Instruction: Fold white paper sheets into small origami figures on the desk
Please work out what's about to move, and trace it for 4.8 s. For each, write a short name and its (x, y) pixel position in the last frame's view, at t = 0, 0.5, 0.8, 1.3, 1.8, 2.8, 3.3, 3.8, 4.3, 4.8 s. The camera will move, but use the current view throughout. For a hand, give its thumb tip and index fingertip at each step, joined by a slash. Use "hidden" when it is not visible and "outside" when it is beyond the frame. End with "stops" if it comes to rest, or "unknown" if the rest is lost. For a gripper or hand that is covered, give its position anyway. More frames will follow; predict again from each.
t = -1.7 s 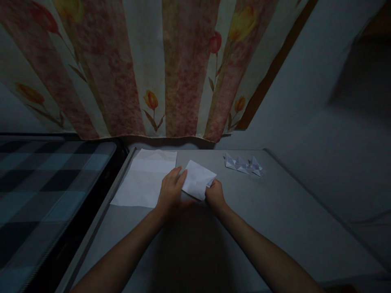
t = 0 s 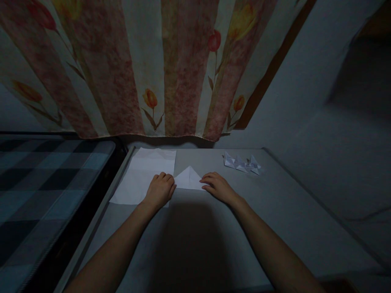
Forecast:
white origami paper: (189, 179) (189, 180) (190, 179) (188, 181) (188, 180) (192, 175) (196, 174) (198, 174) (195, 185) (176, 162)
left hand: (174, 186)/(173, 186) (175, 189)/(177, 180) (175, 188)/(176, 188) (181, 191)/(177, 190) (177, 187)/(174, 174) (169, 171)/(169, 171) (170, 186)/(181, 176) (176, 184)/(180, 183) (167, 174)/(168, 172) (151, 166)/(152, 166)
right hand: (202, 186)/(199, 183) (204, 191)/(200, 180) (201, 192)/(200, 177) (202, 194)/(196, 191) (205, 183)/(204, 172) (216, 168)/(215, 172) (217, 167)/(216, 171) (220, 165)/(219, 170) (209, 172)/(205, 170) (222, 169)/(216, 159)

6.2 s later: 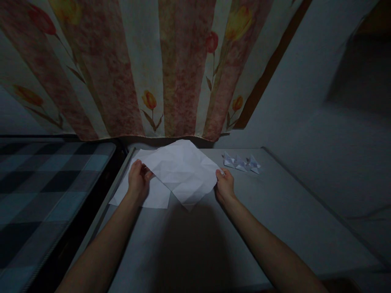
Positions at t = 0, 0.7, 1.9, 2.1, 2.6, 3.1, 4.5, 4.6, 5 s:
white origami paper: (182, 172) (155, 180) (144, 175) (146, 173) (148, 176) stops
white origami paper: (230, 161) (230, 161) (230, 161) (230, 161) (230, 161) (230, 162) (192, 188) stops
left hand: (144, 161)/(145, 162) (140, 162)/(131, 148) (163, 199)/(157, 177) (161, 204)/(156, 181) unknown
right hand: (215, 170)/(217, 170) (176, 183)/(180, 170) (158, 167)/(166, 154) (160, 163)/(170, 152) (187, 166)/(193, 154) (238, 165)/(235, 165) (196, 186)/(197, 186) (195, 186)/(194, 188) (196, 182)/(195, 183)

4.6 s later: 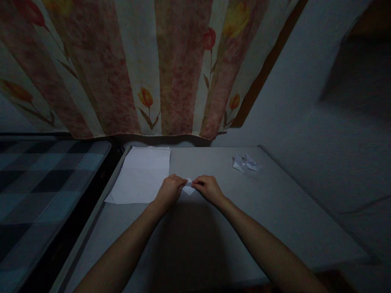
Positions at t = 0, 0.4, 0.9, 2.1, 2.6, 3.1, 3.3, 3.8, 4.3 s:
white origami paper: (189, 187) (191, 186) (188, 179) (187, 172) (189, 173) (190, 178) (190, 178) (191, 181) (192, 176)
left hand: (185, 184)/(188, 185) (185, 192)/(193, 176) (184, 184)/(187, 171) (185, 179)/(185, 179) (183, 178)/(184, 174) (185, 183)/(183, 178) (186, 183)/(189, 177) (186, 180)/(187, 181) (186, 179)/(185, 167)
right hand: (192, 184)/(192, 186) (193, 180)/(192, 181) (190, 182)/(184, 172) (193, 179)/(194, 177) (197, 175)/(197, 171) (192, 180)/(195, 176) (194, 178)/(196, 176) (195, 176)/(194, 176) (191, 180)/(192, 176)

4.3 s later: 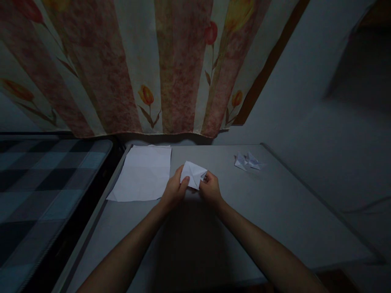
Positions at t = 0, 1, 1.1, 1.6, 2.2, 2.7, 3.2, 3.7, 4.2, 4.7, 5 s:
left hand: (187, 178)/(186, 166) (184, 177)/(183, 175) (185, 178)/(180, 170) (183, 182)/(184, 172) (183, 181)/(180, 173) (186, 181)/(189, 176) (181, 172)/(180, 177) (193, 189)/(189, 172) (175, 178)/(180, 168) (181, 183)/(183, 182) (180, 187)/(181, 178)
right hand: (192, 178)/(194, 175) (200, 175)/(198, 169) (198, 178)/(198, 168) (198, 179)/(201, 172) (198, 180)/(202, 170) (202, 175)/(204, 175) unknown

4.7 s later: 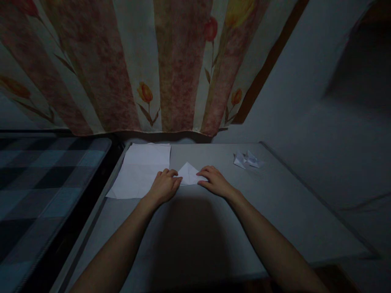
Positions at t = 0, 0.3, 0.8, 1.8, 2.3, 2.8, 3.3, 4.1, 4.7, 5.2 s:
white origami paper: (189, 174) (188, 175) (191, 175) (197, 166) (169, 154) (146, 159) (146, 166) (144, 168) stops
white origami paper: (239, 160) (239, 160) (239, 160) (239, 160) (239, 160) (239, 160) (239, 160) (215, 169) (196, 176) (189, 178)
left hand: (180, 181)/(182, 180) (179, 185)/(181, 176) (180, 186)/(180, 187) (173, 167)/(173, 176) (133, 126)/(128, 128) (159, 160)/(150, 151) (159, 173)/(151, 161) (152, 182)/(146, 169) (179, 173)/(178, 166) (186, 178)/(188, 178)
right hand: (198, 182)/(195, 176) (202, 181)/(198, 175) (207, 183)/(207, 185) (224, 159)/(221, 159) (198, 165)/(200, 172) (160, 168)/(159, 173) (154, 163)/(154, 156) (229, 154)/(232, 148) (204, 175)/(204, 177) (193, 178)/(190, 175)

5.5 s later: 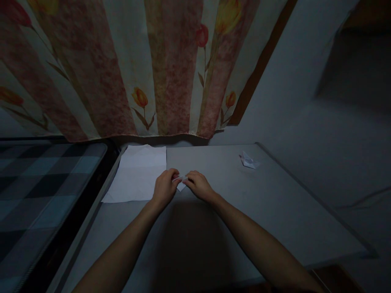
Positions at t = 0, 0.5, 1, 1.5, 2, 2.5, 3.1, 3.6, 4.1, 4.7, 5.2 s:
white origami paper: (181, 182) (187, 178) (186, 177) (181, 173) (181, 173) (182, 180) (184, 178) (180, 174) (189, 175) (182, 172) (181, 171)
left hand: (179, 179)/(180, 176) (181, 185)/(186, 178) (181, 183)/(180, 185) (176, 179)/(178, 172) (180, 178)/(176, 171) (178, 179)/(177, 173) (179, 178)/(179, 178) (175, 173)/(175, 171) (186, 188)/(186, 179) (173, 180)/(176, 172) (175, 179)/(173, 168)
right hand: (183, 181)/(183, 183) (191, 173)/(189, 172) (186, 181)/(187, 168) (191, 176)/(188, 172) (189, 176)/(190, 171) (185, 181)/(189, 175) (189, 176)/(190, 175) (188, 178)/(186, 174) (185, 178)/(187, 175) (193, 177)/(192, 171) (191, 177)/(192, 168)

